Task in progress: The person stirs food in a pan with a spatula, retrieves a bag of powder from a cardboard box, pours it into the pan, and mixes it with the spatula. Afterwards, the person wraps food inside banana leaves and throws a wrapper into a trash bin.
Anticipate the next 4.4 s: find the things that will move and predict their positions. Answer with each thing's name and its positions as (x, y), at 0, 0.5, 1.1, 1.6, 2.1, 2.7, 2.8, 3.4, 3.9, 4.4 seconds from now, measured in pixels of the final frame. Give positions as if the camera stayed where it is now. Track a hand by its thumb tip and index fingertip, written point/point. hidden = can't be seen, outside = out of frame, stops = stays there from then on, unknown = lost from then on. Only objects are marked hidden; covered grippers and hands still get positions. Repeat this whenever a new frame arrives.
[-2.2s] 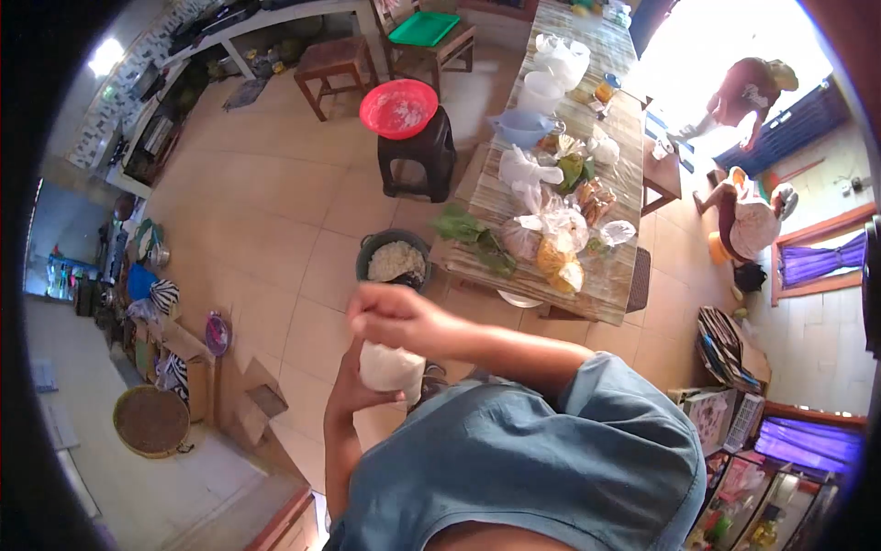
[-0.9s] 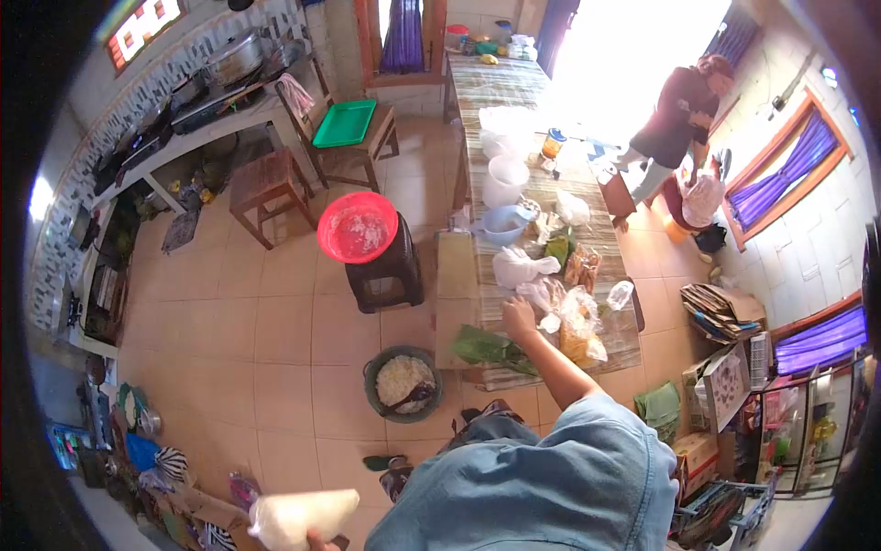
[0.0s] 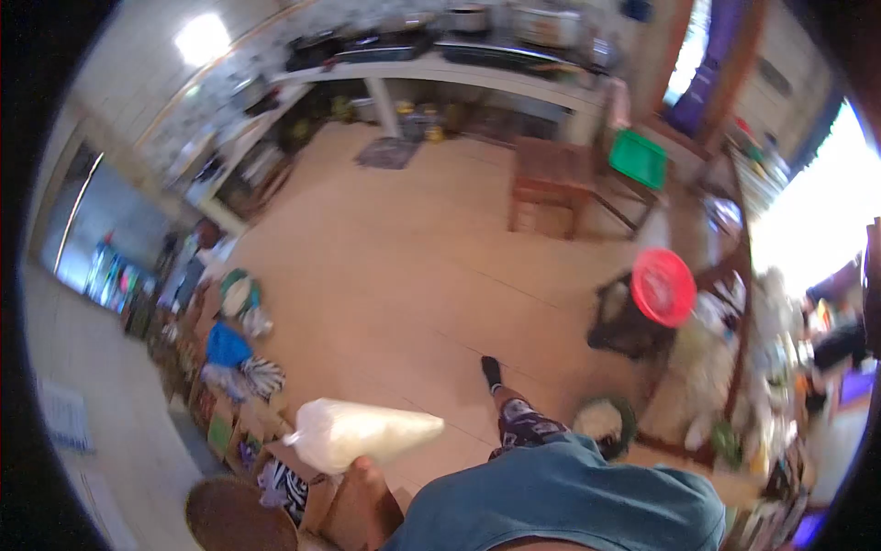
clear plastic bag of white powder: (358, 433) (271, 278) (232, 156) (220, 134) (205, 134) (198, 118) (195, 124) (188, 139) stops
left hand: (373, 459)/(349, 432) (274, 280)/(264, 294) (233, 157)/(227, 163) (220, 131)/(217, 140) (204, 132)/(201, 140) (189, 122)/(194, 122) (186, 129)/(191, 128) (185, 145)/(190, 141) (185, 143)/(189, 139) (183, 137)/(185, 138)
right hand: (627, 447)/(631, 448) (482, 204)/(485, 206) (428, 205)/(433, 206) (337, 120)/(343, 120) (228, 122)/(229, 125) (203, 116)/(205, 117) (198, 120)/(200, 122) (185, 136)/(187, 135) (186, 134)/(189, 133) (206, 142)/(207, 141)

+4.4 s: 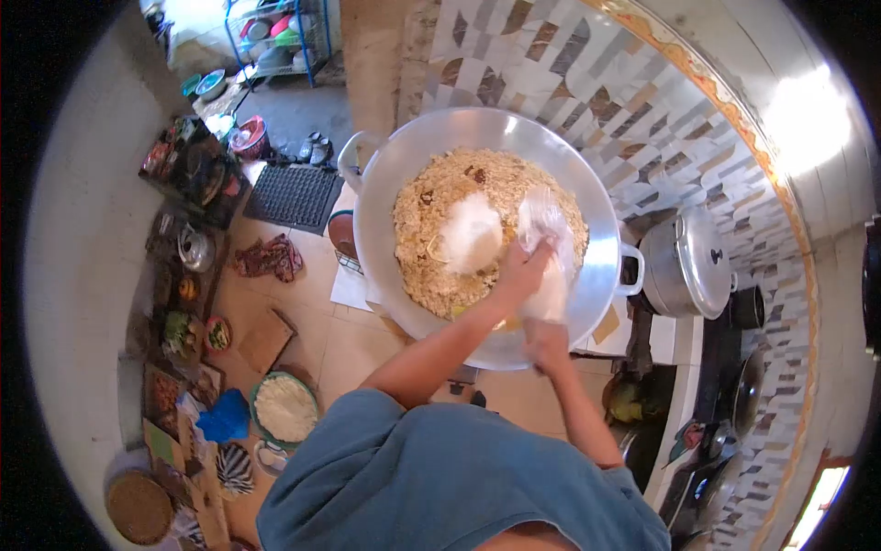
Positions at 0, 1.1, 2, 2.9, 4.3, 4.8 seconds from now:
clear plastic bag of white powder: (546, 258) (408, 266) (351, 282) (358, 313) (436, 352) (373, 370)
long wooden spatula: hidden (514, 247) (547, 332) (546, 245) (630, 317) (571, 215)
left hand: (542, 242)/(543, 242) (410, 262)/(404, 253) (349, 282)/(333, 266) (356, 309)/(342, 296) (434, 349)/(413, 338) (368, 364)/(348, 357)
right hand: (529, 343)/(535, 324) (536, 286)/(529, 279) (597, 379)/(589, 361) (556, 289)/(553, 278) (666, 353)/(664, 335) (592, 243)/(587, 229)

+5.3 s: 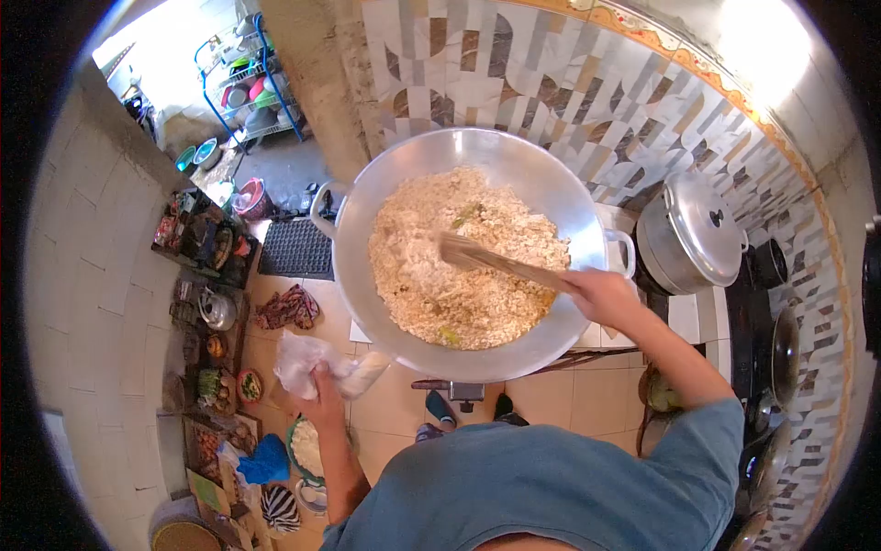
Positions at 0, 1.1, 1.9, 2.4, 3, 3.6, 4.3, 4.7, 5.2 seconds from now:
clear plastic bag of white powder: (325, 366) (287, 389) (350, 343) (334, 408) (345, 365) (304, 357) (313, 363) (327, 348) (322, 349)
long wooden spatula: (507, 266) (492, 235) (608, 308) (505, 241) (540, 298) (468, 265) (508, 249) (480, 321) (461, 326)
left hand: (320, 365)/(310, 359) (279, 383)/(266, 379) (344, 338)/(326, 328) (324, 403)/(315, 399) (338, 359)/(328, 353) (299, 348)/(292, 346) (305, 359)/(296, 353) (321, 343)/(319, 341) (315, 346)/(309, 341)
right hand: (577, 296)/(565, 276) (505, 264)/(497, 262) (654, 338)/(652, 323) (531, 259)/(523, 246) (611, 326)/(599, 304) (475, 286)/(478, 271) (526, 288)/(525, 278) (531, 359)/(524, 344) (494, 354)/(491, 339)

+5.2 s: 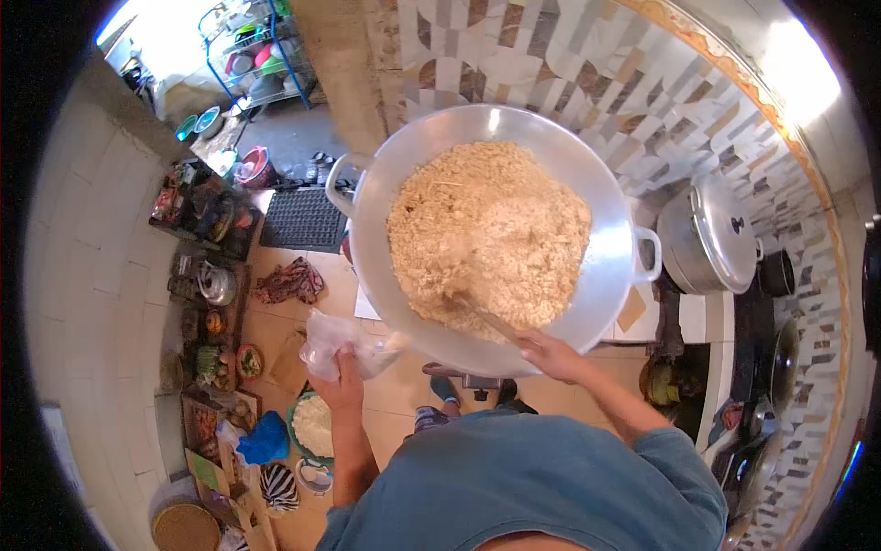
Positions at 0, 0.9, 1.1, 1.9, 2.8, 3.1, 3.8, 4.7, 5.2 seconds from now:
clear plastic bag of white powder: (348, 349) (349, 375) (378, 353) (410, 348) (346, 364) (335, 378) (331, 366) (295, 411) (311, 381)
long wooden spatula: (491, 320) (542, 233) (536, 292) (540, 305) (489, 232) (558, 244) (558, 334) (484, 206) (500, 226)
left hand: (340, 346)/(333, 340) (342, 369)/(336, 362) (368, 349)/(365, 343) (401, 341)/(396, 337) (338, 361)/(326, 356) (326, 374)/(307, 372) (320, 363)/(314, 360) (284, 411)/(276, 410) (305, 375)/(299, 373)
right hand: (526, 352)/(521, 335) (550, 276)/(552, 264) (564, 336)/(560, 321) (567, 351)/(562, 336) (500, 256)/(497, 249) (573, 269)/(561, 267) (616, 380)/(608, 361) (478, 223)/(482, 221) (504, 263)/(508, 253)

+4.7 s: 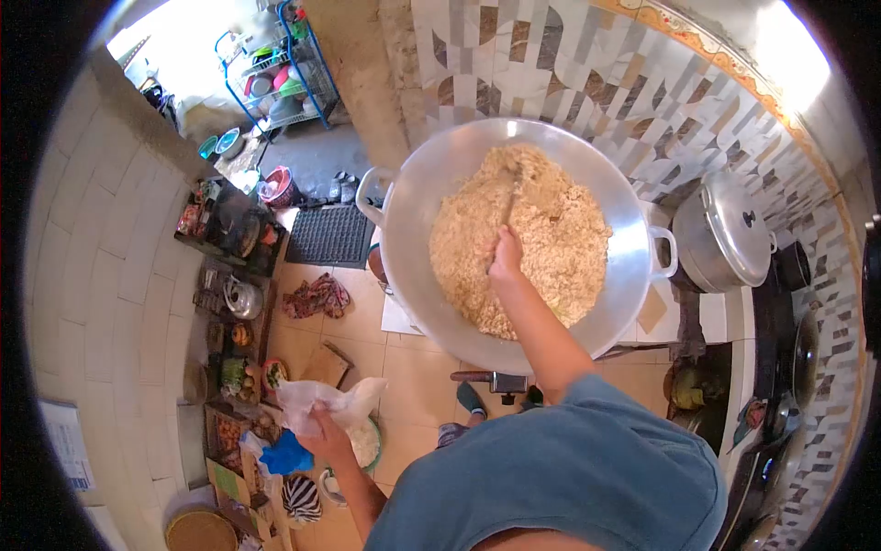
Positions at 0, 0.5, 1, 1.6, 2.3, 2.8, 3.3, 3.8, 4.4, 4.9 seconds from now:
clear plastic bag of white powder: (328, 405) (346, 373) (388, 349) (378, 362) (460, 343) (567, 317) (532, 292) (556, 308) (490, 259) (378, 307)
long wooden spatula: (507, 211) (522, 229) (571, 334) (510, 249) (586, 302) (623, 378) (623, 378) (623, 378) (601, 324) (521, 320)
left hand: (316, 405)/(309, 405) (340, 367)/(334, 366) (378, 342)/(368, 337) (367, 357)/(360, 358) (451, 337)/(448, 334) (532, 279)/(540, 273) (499, 268)/(535, 261) (530, 267)/(545, 265) (488, 247)/(492, 245) (355, 300)/(362, 293)
right hand: (502, 228)/(505, 226) (527, 265)/(531, 256) (631, 368)/(620, 351) (526, 274)/(523, 268) (615, 343)/(613, 329) (591, 382)/(586, 326) (539, 315)/(551, 297) (568, 338)/(577, 321) (647, 371)/(644, 355) (542, 333)/(538, 320)

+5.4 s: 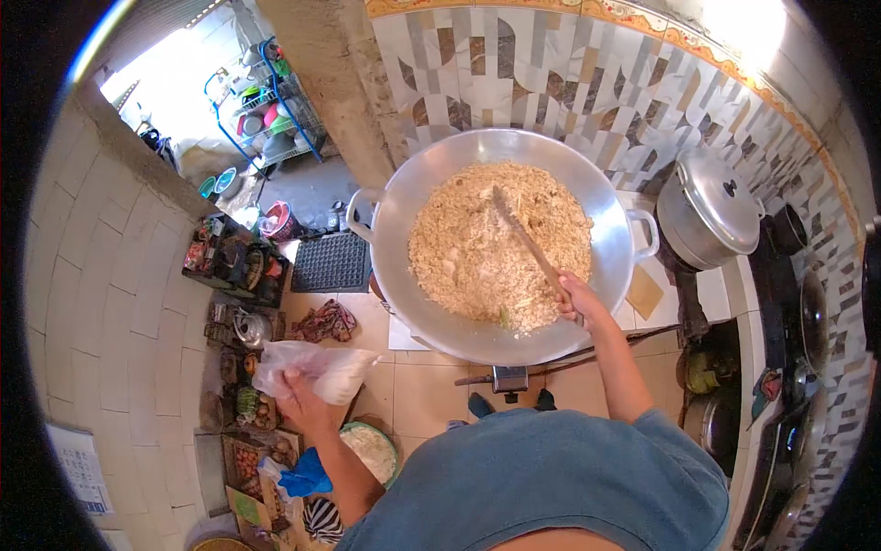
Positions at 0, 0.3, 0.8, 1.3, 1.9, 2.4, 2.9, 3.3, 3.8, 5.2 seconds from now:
clear plastic bag of white powder: (317, 372) (314, 371) (314, 344) (304, 367) (308, 360) (318, 340) (317, 340) (313, 359) (313, 375) (316, 357)
long wooden spatula: (530, 245) (506, 259) (537, 322) (473, 248) (493, 270) (599, 284) (536, 317) (583, 297) (498, 227) (510, 299)
left hand: (289, 368)/(291, 364) (287, 366)/(290, 364) (290, 341)/(287, 342) (277, 364)/(282, 362) (283, 357)/(280, 353) (286, 336)/(294, 330) (295, 345)/(283, 335) (291, 363)/(280, 360) (284, 385)/(269, 379) (291, 357)/(289, 355)
right hand: (559, 278)/(550, 271) (543, 303)/(539, 291) (601, 341)/(590, 332) (491, 267)/(488, 262) (529, 310)/(525, 301) (644, 329)/(635, 320) (592, 344)/(583, 330) (620, 317)/(614, 300) (519, 256)/(516, 253) (534, 324)/(533, 311)

